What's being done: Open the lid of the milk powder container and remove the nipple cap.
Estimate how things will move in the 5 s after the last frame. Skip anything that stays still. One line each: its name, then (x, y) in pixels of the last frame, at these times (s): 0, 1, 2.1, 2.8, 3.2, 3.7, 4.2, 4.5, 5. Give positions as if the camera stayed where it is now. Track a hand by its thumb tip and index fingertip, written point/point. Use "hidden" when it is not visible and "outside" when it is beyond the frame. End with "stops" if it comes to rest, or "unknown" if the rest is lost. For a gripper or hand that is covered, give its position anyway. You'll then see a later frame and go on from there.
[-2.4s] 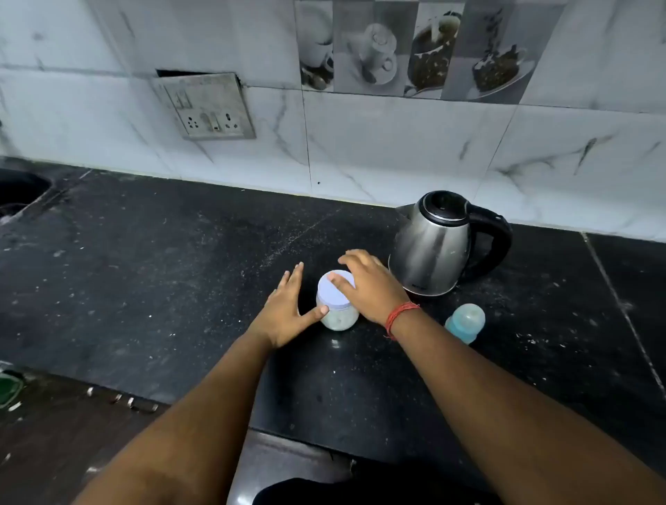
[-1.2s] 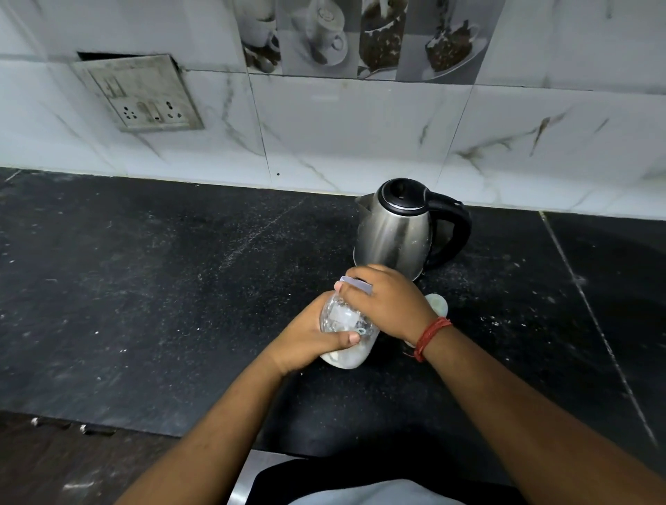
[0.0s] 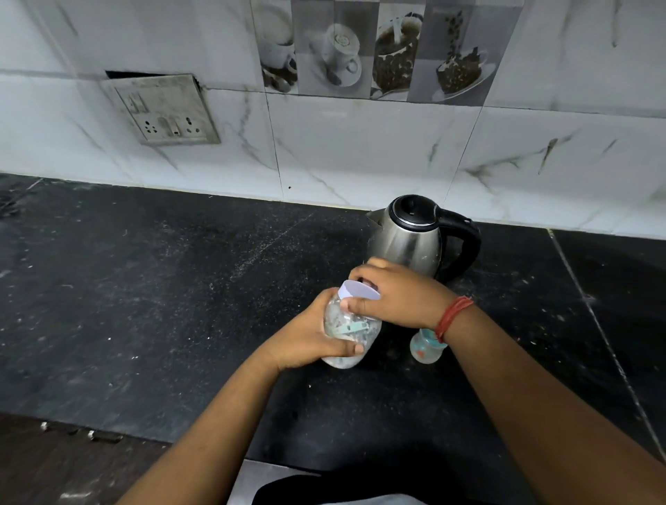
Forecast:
clear milk powder jar: (351, 331) (349, 341) (304, 305) (291, 312) stops
lavender jar lid: (359, 292) (360, 306) (356, 314) (340, 323) (349, 320) stops
clear baby bottle: (426, 347) (426, 347) (426, 347) (426, 347) (426, 347) (426, 347) (431, 346) (413, 334) (384, 336)
translucent bottle cap: (441, 322) (441, 322) (441, 322) (441, 322) (441, 322) (441, 322) (446, 323) (433, 310) (416, 313)
bottle nipple with blue ring: (432, 336) (432, 336) (432, 336) (432, 336) (432, 336) (435, 334) (439, 333) (419, 320) (397, 324)
mint green measuring spoon: (354, 327) (349, 336) (306, 313) (296, 311) stops
left hand: (359, 348)/(350, 293) (357, 360)/(349, 301) (323, 332)/(298, 286) (306, 342)/(281, 292) (289, 311)/(261, 271) (385, 315)/(366, 266) (436, 360)/(412, 305) (426, 343)/(416, 313) (403, 346)/(391, 313)
right hand: (342, 306)/(347, 286) (342, 321)/(351, 278) (341, 320)/(360, 298) (332, 347)/(355, 309) (334, 335)/(358, 297) (411, 305)/(428, 282) (421, 332)/(438, 317) (406, 318)/(416, 308) (394, 307)/(402, 316)

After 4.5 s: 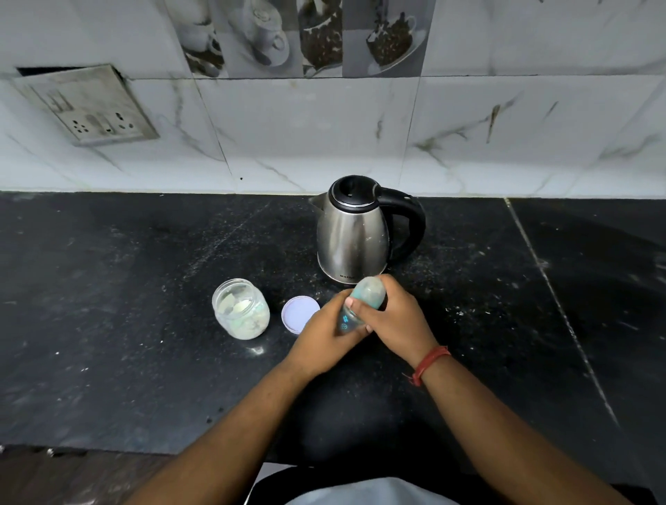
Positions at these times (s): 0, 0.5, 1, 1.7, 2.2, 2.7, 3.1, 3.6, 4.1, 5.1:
clear baby bottle: (352, 318) (322, 323) (309, 334) (316, 320) (327, 317) (329, 309) (331, 329) (331, 310) (325, 315) (326, 313)
translucent bottle cap: (369, 292) (352, 296) (372, 283) (416, 320) stops
bottle nipple with blue ring: (361, 303) (339, 309) (327, 304) (328, 299) (346, 296) (350, 282) (345, 285) (352, 274) (346, 278) (348, 278)
left hand: (372, 325)/(363, 295) (347, 330)/(336, 298) (332, 331)/(329, 305) (341, 325)/(332, 292) (349, 322)/(344, 296) (355, 316)/(347, 288) (356, 310)/(361, 307) (356, 306)/(353, 287) (348, 306)/(348, 289) (348, 311)/(346, 292)
right hand: (349, 302)/(361, 291) (335, 292)/(347, 301) (369, 276)/(366, 274) (405, 330)/(422, 299) (323, 307)/(341, 298) (327, 290)/(347, 289) (339, 296)/(348, 281) (339, 286)/(351, 251) (339, 291)/(349, 256) (346, 289)/(357, 258)

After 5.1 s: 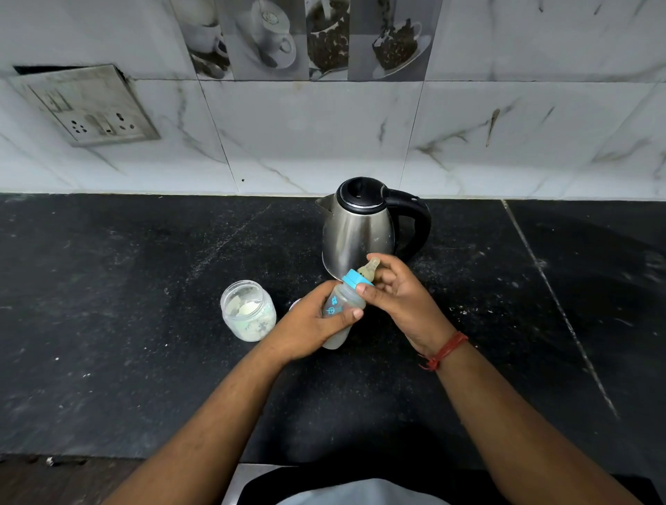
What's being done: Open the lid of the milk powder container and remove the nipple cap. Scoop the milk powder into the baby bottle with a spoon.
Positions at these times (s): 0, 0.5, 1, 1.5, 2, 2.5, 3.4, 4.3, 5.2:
clear milk powder jar: (248, 310) (248, 310) (248, 310) (248, 310) (248, 310) (248, 310) (246, 310) (292, 298) (276, 296)
clear baby bottle: (339, 313) (346, 302) (354, 304) stops
bottle nipple with blue ring: (360, 278) (398, 284) (387, 313) (385, 318) stops
mint green measuring spoon: (255, 310) (255, 310) (255, 310) (255, 310) (255, 310) (253, 312) (249, 316) hidden (273, 304)
left hand: (362, 310)/(356, 293) (366, 315)/(351, 283) (361, 320)/(353, 292) (365, 326)/(353, 297) (353, 300)/(335, 266) (271, 291)/(250, 254) (263, 331)/(237, 288) (304, 323)/(282, 277) (292, 317)/(265, 276)
right hand: (357, 289)/(367, 259) (389, 301)/(404, 262) (385, 325)/(388, 290) (383, 332)/(386, 288) (389, 299)/(394, 261) (320, 296)/(316, 264) (283, 316)/(264, 287) (312, 325)/(307, 314) (304, 323)/(290, 299)

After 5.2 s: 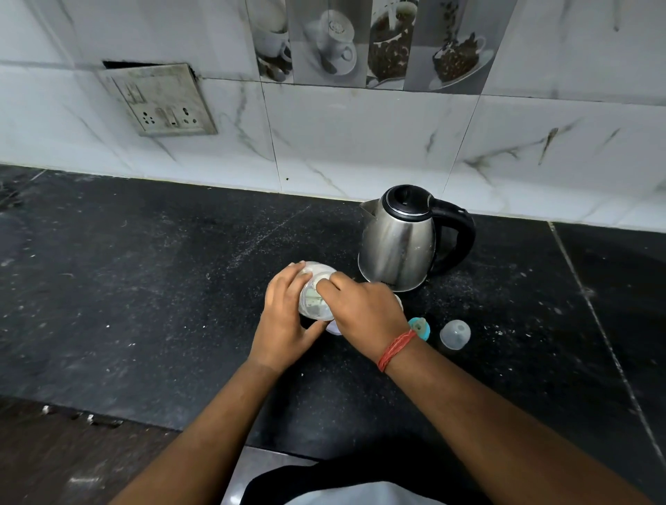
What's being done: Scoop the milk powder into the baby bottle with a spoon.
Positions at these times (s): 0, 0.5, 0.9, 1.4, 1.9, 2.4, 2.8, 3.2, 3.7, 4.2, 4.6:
clear milk powder jar: (315, 292) (308, 291) (314, 293) (315, 291) (305, 292) (290, 297) (285, 295) (284, 295) (289, 294) stops
mint green measuring spoon: (314, 299) (308, 291) (312, 295) (317, 300) (314, 294) (293, 297) (286, 291) (290, 286) (337, 267) (426, 284) (436, 292)
left hand: (328, 315)/(307, 271) (321, 315)/(299, 270) (326, 314)/(308, 272) (328, 313)/(308, 270) (322, 313)/(290, 271) (309, 316)/(283, 277) (303, 313)/(277, 275) (300, 314)/(271, 273) (314, 287)/(284, 237) (394, 330)/(375, 283) (404, 324)/(400, 296)
right hand: (340, 322)/(329, 296) (335, 309)/(331, 295) (338, 324)/(330, 298) (329, 292)/(327, 293) (343, 294)/(340, 292) (316, 300)/(316, 299) (314, 298)/(311, 295) (317, 295)/(317, 287) (364, 280)/(366, 276) (451, 299)/(455, 296) (461, 306)/(463, 303)

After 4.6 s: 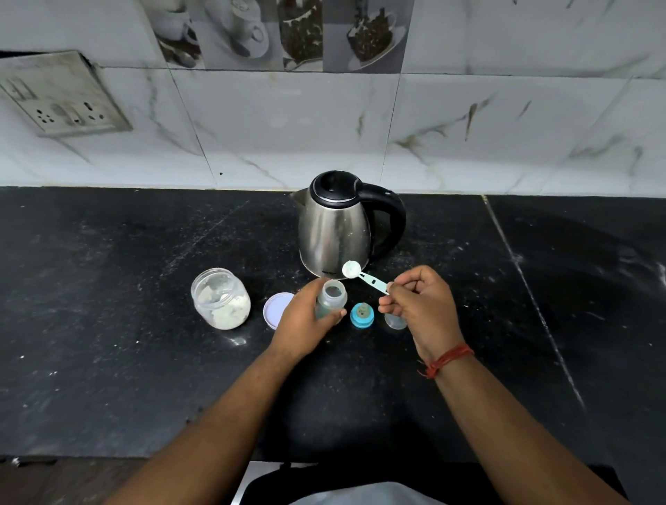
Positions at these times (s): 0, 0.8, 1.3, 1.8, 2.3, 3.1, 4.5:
clear baby bottle: (330, 301) (298, 284) (291, 282) (299, 286) (325, 301) stops
mint green measuring spoon: (366, 277) (320, 273) (308, 271) (322, 264) (357, 273) (277, 252) (226, 307)
left hand: (344, 312)/(338, 284) (316, 292)/(303, 264) (309, 290)/(296, 262) (318, 293)/(306, 266) (336, 311)/(329, 285) (251, 284)/(231, 253) (211, 299)/(191, 255)
right hand: (392, 288)/(394, 284) (343, 286)/(339, 281) (333, 282)/(326, 279) (352, 277)/(343, 273) (381, 290)/(375, 285) (304, 267)/(298, 261) (249, 260)/(243, 255)

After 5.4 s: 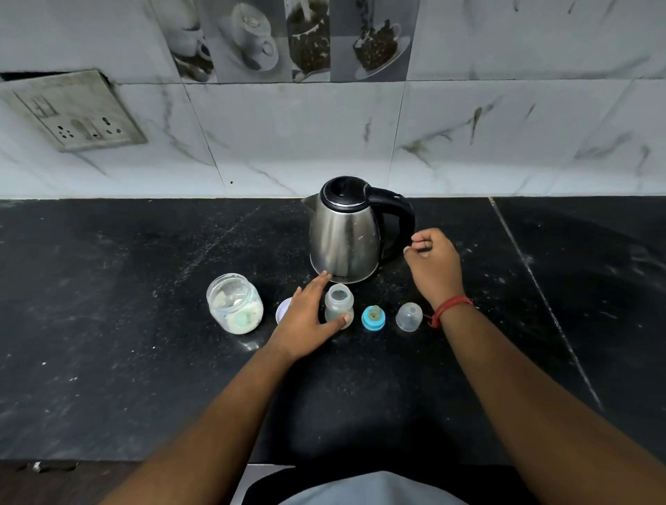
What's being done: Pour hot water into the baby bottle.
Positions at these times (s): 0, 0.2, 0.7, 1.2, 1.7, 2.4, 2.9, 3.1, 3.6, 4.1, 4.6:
clear baby bottle: (338, 305) (338, 305) (341, 302) (324, 281) (280, 253) (260, 257) (262, 286) (264, 292) (265, 298) (272, 295) (276, 282)
steel electric kettle: (347, 230) (347, 230) (347, 229) (350, 234) (360, 217) (354, 262) (361, 297) (365, 301) (369, 303) (373, 300) (371, 280)
left hand: (348, 316)/(328, 272) (351, 319)/(331, 276) (345, 318)/(341, 291) (330, 292)/(324, 267) (298, 260)/(281, 230) (279, 266)/(260, 232) (281, 291)/(264, 253) (284, 296)/(268, 257) (290, 299)/(271, 261) (293, 299)/(277, 261) (297, 288)/(280, 252)
right hand: (408, 249)/(412, 241) (403, 236)/(422, 218) (386, 225)/(388, 210) (387, 243)/(388, 231) (409, 217)/(412, 199) (405, 231)/(408, 217) (404, 248)/(402, 233) (407, 246)/(403, 235) (408, 243)/(400, 228) (407, 236)/(398, 223) (405, 219)/(395, 208)

